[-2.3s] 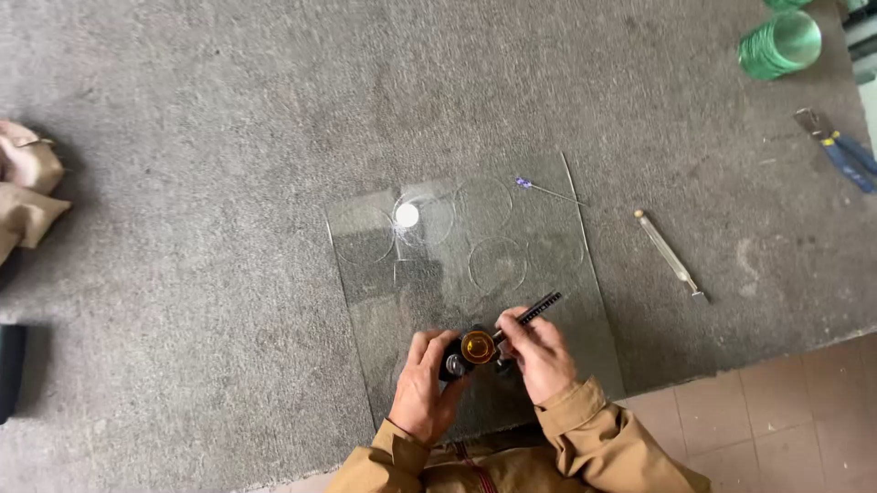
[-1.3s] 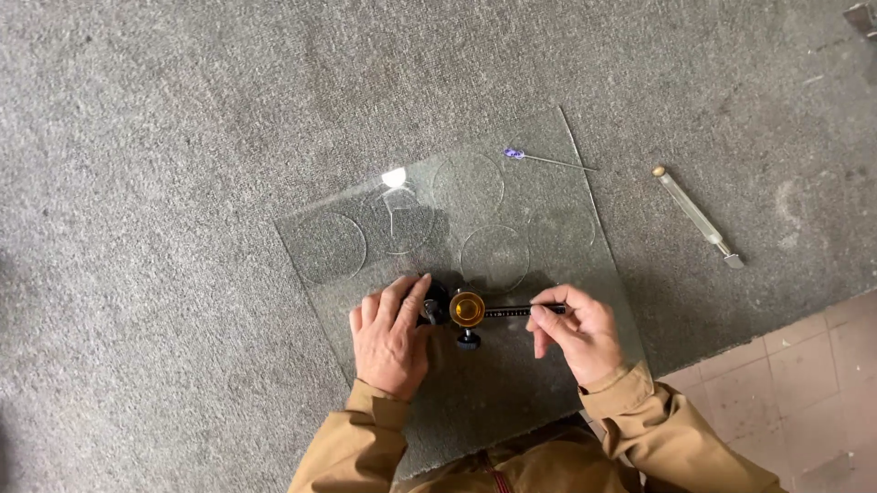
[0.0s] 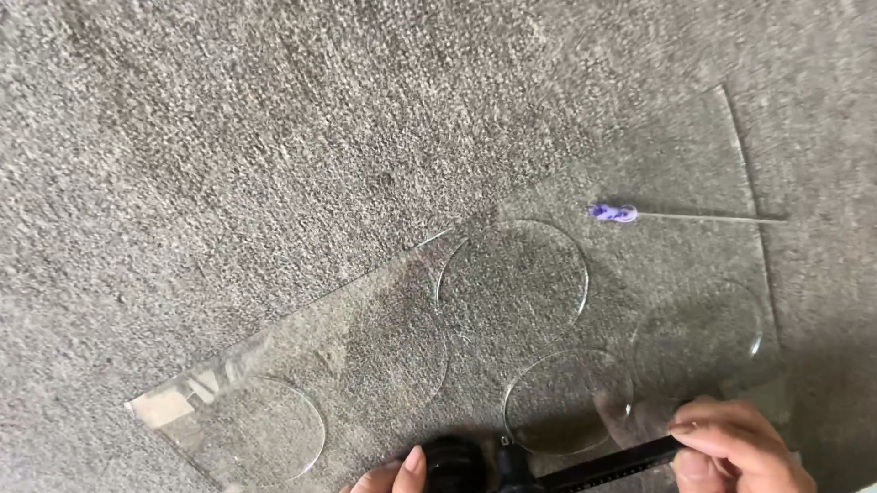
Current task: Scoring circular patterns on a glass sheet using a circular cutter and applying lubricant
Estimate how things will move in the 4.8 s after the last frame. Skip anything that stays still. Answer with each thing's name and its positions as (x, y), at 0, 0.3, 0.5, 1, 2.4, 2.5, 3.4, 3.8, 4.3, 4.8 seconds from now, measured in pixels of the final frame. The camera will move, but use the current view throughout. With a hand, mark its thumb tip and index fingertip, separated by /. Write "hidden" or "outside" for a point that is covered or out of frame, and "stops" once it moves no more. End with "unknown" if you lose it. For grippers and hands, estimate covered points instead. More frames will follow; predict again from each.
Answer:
black circular glass cutter with orange cap: (518, 479) (521, 486) (530, 492) (550, 482) (490, 432) (498, 431) (524, 487) (545, 476) outside outside
right hand: (680, 449)/(681, 429) (683, 463)/(684, 431) (695, 430)/(683, 429) (701, 435)/(690, 413) (376, 297)/(367, 286) (409, 291)/(398, 281) (669, 458)/(659, 440) (681, 441)/(689, 425) outside outside

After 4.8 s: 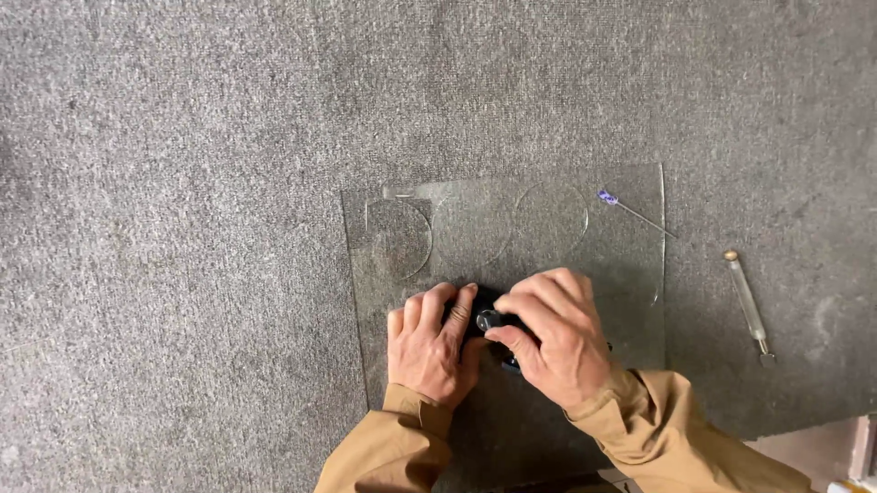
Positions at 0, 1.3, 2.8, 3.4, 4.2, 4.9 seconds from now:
black circular glass cutter with orange cap: (499, 323) (516, 324) (505, 285) (507, 274) stops
left hand: (492, 334)/(472, 283) (473, 391)/(431, 349) (303, 266)/(213, 246) (301, 260)/(209, 243) (295, 258)/(206, 240) (338, 256)/(239, 239)
right hand: (486, 337)/(500, 307) (673, 367)/(666, 361) (500, 177)/(507, 180) (547, 190)/(548, 182) (555, 161)/(561, 126) unknown

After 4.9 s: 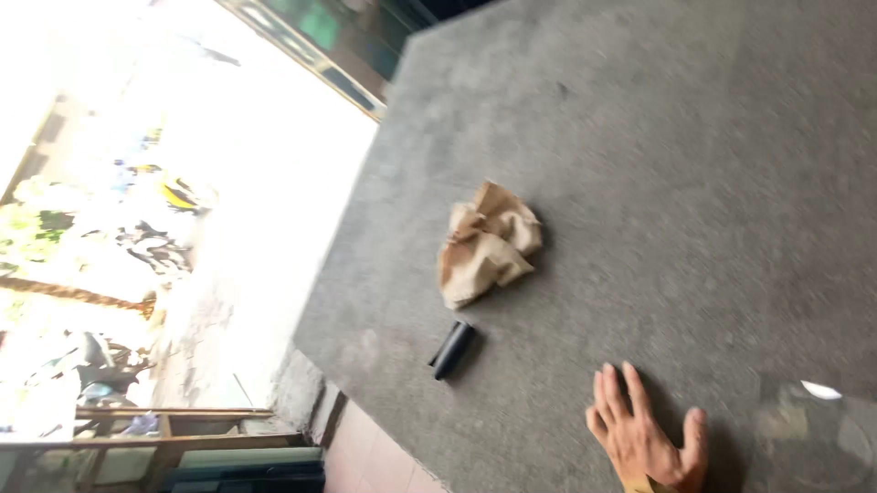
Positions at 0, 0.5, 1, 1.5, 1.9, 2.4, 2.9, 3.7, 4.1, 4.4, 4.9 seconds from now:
left hand: (697, 410)/(625, 363) (658, 399)/(592, 350) (607, 431)/(559, 383) (617, 432)/(564, 381) (616, 432)/(565, 383) (617, 434)/(567, 385) (618, 434)/(567, 385) (613, 429)/(568, 386) stops

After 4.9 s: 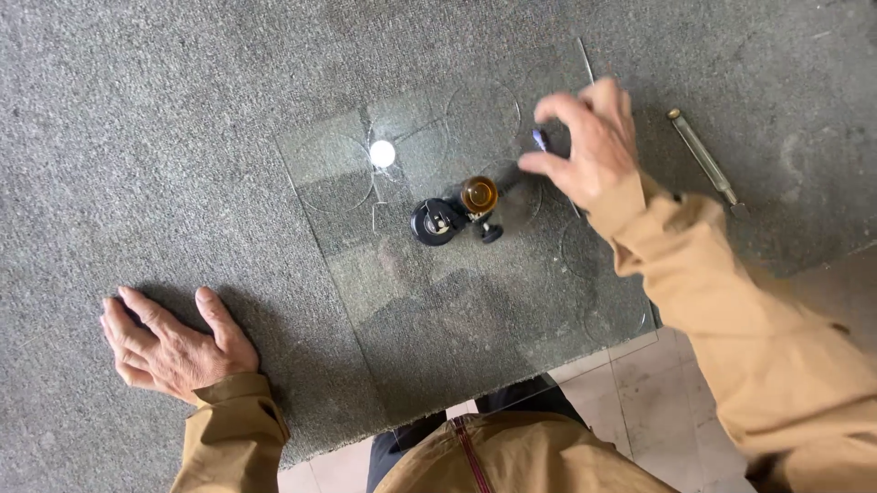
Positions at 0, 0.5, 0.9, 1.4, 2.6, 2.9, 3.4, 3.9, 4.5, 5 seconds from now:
black circular glass cutter with orange cap: (477, 200) (469, 257) (427, 253) (417, 293) (442, 181) (436, 203) (454, 165) (426, 279) (273, 353) (278, 355)
pen-style glass cutter with brass end: (706, 160) (706, 160) (706, 160) (706, 160) (706, 160) (706, 160) (706, 160) (690, 161) (477, 235) (469, 249)
left hand: (204, 292)/(123, 292) (199, 291)/(120, 289) (194, 292)/(111, 290) (211, 290)/(119, 289) (214, 293)/(111, 294) (450, 266)/(387, 216) (447, 242)/(414, 209) (437, 304)/(416, 290) (298, 367)/(284, 368) (304, 366)/(293, 353)
right hand: (522, 169)/(541, 129) (489, 293)/(517, 314) (418, 321)/(466, 328) (421, 295)/(383, 265) (451, 178)/(439, 120) (436, 231)/(425, 206) (424, 251)/(423, 217) (685, 176)/(709, 168) (495, 250)/(503, 250) (487, 269)/(495, 273)

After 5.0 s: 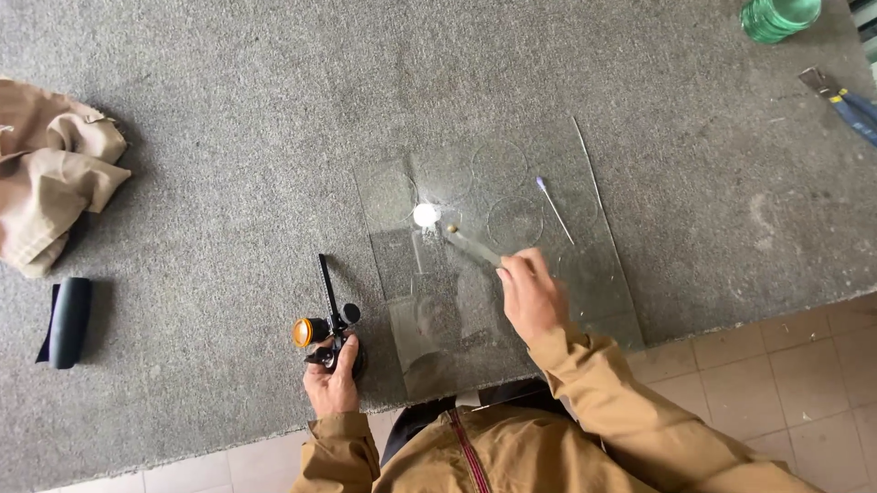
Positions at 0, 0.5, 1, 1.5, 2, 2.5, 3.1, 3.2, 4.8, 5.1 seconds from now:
black circular glass cutter with orange cap: (332, 329) (340, 324) (388, 296) (470, 311) (429, 288) (423, 273) (428, 262) (431, 263) (457, 306) (445, 266)
pen-style glass cutter with brass end: (486, 253) (661, 234) (668, 242) stops
left hand: (350, 339)/(342, 331) (361, 343)/(356, 333) (417, 333)/(399, 319) (448, 336)/(452, 300) (410, 290)/(410, 247) (408, 281)/(390, 243) (412, 266)/(385, 240) (409, 270)/(385, 242) (382, 271)/(375, 263) (398, 255)/(367, 243)
right hand: (499, 269)/(505, 273) (662, 256)/(666, 244) (580, 254)/(580, 245) (517, 274)/(509, 283) (488, 293)/(478, 291) (479, 281)/(495, 239) (486, 269)/(482, 266) (490, 266)/(486, 263) (543, 329)/(551, 308) (509, 265)/(515, 254)

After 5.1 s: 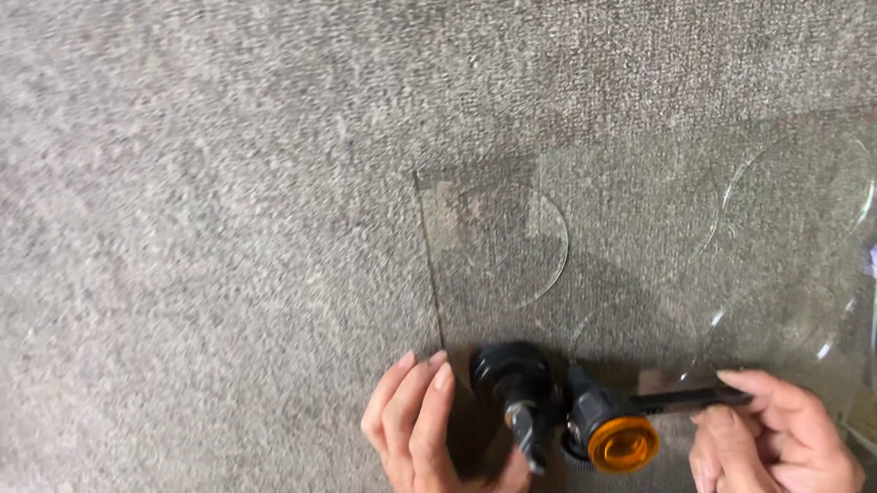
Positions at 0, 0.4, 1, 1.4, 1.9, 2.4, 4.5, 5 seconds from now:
black circular glass cutter with orange cap: (603, 423) (610, 410) (607, 401) (605, 403) (596, 391) (531, 422) (541, 465) (485, 441)
left hand: (516, 422)/(445, 377) (526, 440)/(480, 369) (517, 427)/(500, 361) (530, 444)/(491, 359) (528, 410)/(500, 351) (522, 398)/(502, 344) unknown
right hand: (716, 404)/(729, 374) (714, 396)/(725, 367) (708, 394)/(717, 368) (706, 392)/(712, 366) (712, 393)/(729, 364) outside/(525, 480) outside (729, 471)/(743, 480)

